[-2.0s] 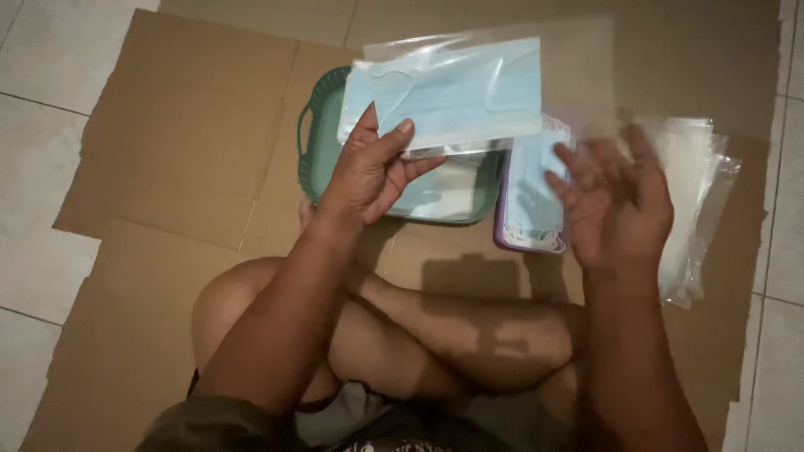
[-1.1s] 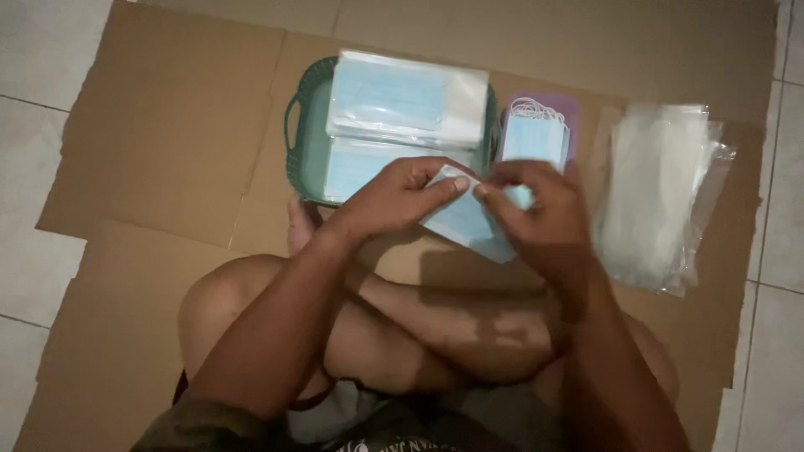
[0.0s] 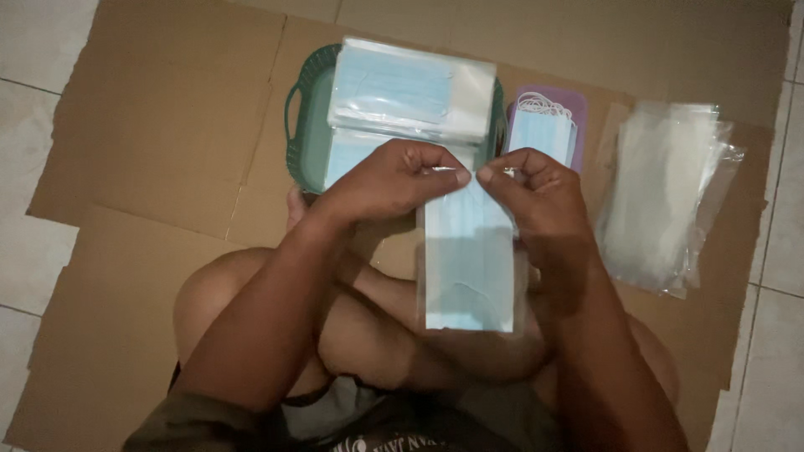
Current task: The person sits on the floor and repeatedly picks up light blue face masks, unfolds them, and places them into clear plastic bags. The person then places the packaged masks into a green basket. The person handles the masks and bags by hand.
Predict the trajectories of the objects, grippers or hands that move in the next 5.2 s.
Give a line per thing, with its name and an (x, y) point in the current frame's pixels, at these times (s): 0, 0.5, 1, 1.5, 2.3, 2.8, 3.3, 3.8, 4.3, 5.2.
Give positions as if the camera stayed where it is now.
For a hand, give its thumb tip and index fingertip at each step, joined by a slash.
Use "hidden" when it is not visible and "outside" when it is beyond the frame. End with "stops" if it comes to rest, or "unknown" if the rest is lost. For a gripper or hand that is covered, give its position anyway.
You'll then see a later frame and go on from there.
blue face mask in clear plastic bag: (469, 249) (452, 214) (404, 188) hidden (422, 146) (399, 179) (406, 186) (365, 166) stops
light blue face mask: (540, 141) (540, 141) (540, 141) (540, 141) (540, 141) (540, 141) (540, 141) (540, 141) (514, 157) hidden
left hand: (462, 184)/(469, 189) (449, 153)/(453, 132) (411, 125)/(399, 108) (450, 154)/(445, 151) (362, 120)/(367, 100) (352, 158)/(333, 120) (378, 198)/(385, 180) (390, 157)/(413, 122) (424, 189)/(435, 154) (488, 175)/(479, 171)
right hand: (484, 176)/(486, 171) (488, 187)/(490, 194) (507, 199)/(503, 192) (564, 148)/(640, 92) (512, 148)/(526, 141) (411, 242)/(418, 206) (422, 224)/(425, 194) (512, 186)/(537, 173) (539, 178)/(542, 178) (494, 180)/(506, 167)

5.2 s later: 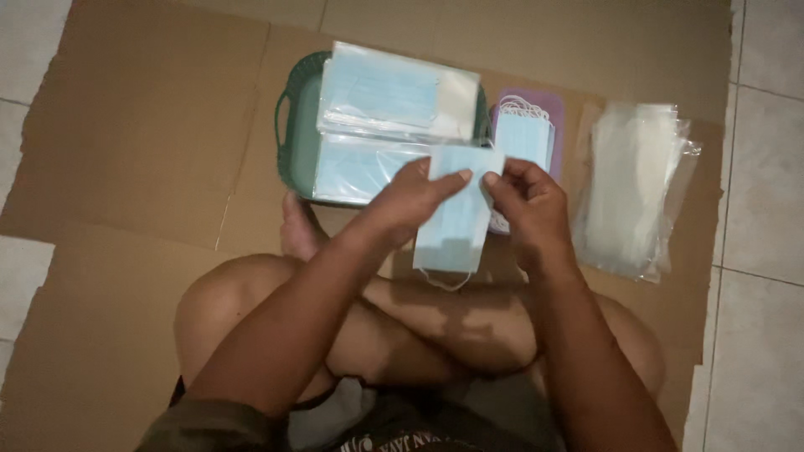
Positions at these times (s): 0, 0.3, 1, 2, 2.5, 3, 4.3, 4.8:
light blue face mask: (457, 211) (497, 155) (542, 201) (517, 169) (532, 190) (513, 197) (598, 171) (528, 173)
left hand: (480, 170)/(469, 167) (474, 153)/(471, 154) (460, 174)/(460, 167) (460, 156)/(459, 142) (469, 167)/(470, 166) (465, 167)/(457, 159) (498, 173)/(488, 156) (454, 135)/(459, 146)
right hand: (485, 175)/(494, 163) (491, 160)/(489, 166) (470, 188)/(467, 195) (484, 163)/(482, 164) (486, 162)/(484, 173) (467, 179)/(470, 196) (487, 168)/(490, 171) (486, 162)/(479, 173)

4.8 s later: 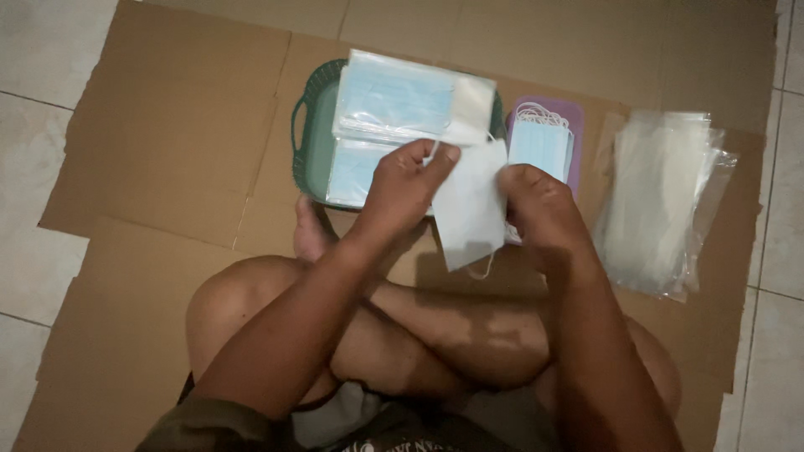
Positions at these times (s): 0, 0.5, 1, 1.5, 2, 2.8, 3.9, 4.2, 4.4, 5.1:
light blue face mask: (471, 203) (471, 190) (470, 183) (467, 156) (471, 188) (482, 235) (461, 206) (481, 224) (481, 193) (488, 224)
left hand: (461, 147)/(467, 158) (449, 150)/(408, 85) (445, 168)/(448, 168) (435, 145)/(436, 146) (463, 159)/(463, 156) (488, 205)/(489, 149) (462, 155)/(464, 157) (469, 162)/(468, 154) (448, 147)/(442, 131) (486, 178)/(495, 202)
right hand: (495, 174)/(490, 184) (489, 192)/(494, 204) (532, 164)/(526, 164) (484, 171)/(490, 178) (510, 165)/(505, 171) (503, 168)/(494, 206) (511, 172)/(506, 178) (516, 163)/(513, 176) (504, 172)/(505, 178) (491, 181)/(497, 174)

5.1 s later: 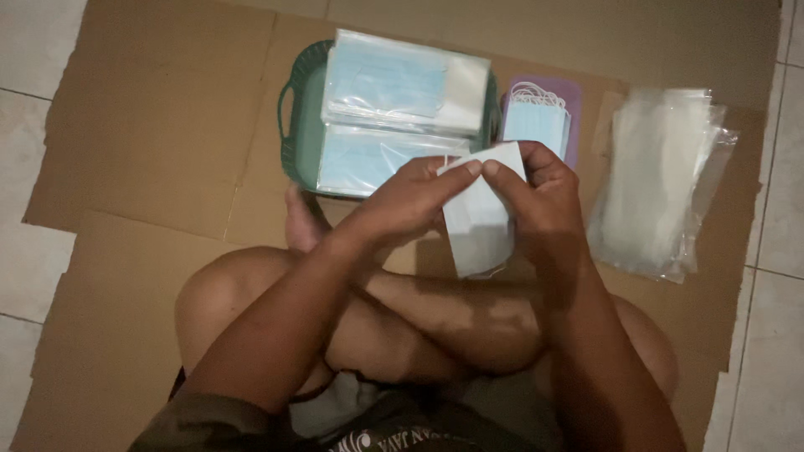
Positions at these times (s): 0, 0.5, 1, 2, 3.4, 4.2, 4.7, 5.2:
light blue face mask: (481, 210) (479, 182) (471, 179) (465, 195) (457, 162) (476, 210) (469, 213) (463, 200)
left hand: (478, 161)/(489, 186) (460, 132)/(471, 146) (459, 156)/(420, 65) (469, 168)/(467, 156) (418, 112)/(395, 82) (494, 173)/(489, 162) (466, 159)/(473, 159) (476, 159)/(460, 151)
right hand: (484, 164)/(491, 157) (519, 145)/(504, 160) (497, 175)/(499, 179) (507, 158)/(504, 146) (507, 173)/(505, 166) (495, 160)/(499, 163) (515, 152)/(498, 176) (472, 184)/(477, 204)

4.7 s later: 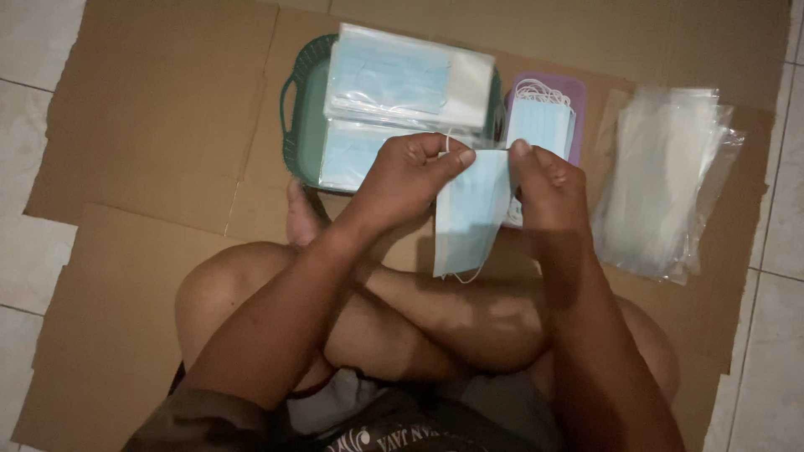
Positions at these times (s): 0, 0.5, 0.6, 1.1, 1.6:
light blue face mask: (471, 211) (466, 198) (451, 180) (454, 122) (483, 122)
left hand: (469, 157)/(476, 156) (479, 157)/(464, 148) (448, 122)/(436, 121) (374, 93)/(380, 103) (442, 124)/(415, 93)
right hand: (519, 150)/(501, 174) (475, 182)/(479, 203) (483, 188)/(481, 205) (476, 171)/(450, 171) (556, 126)/(524, 135)

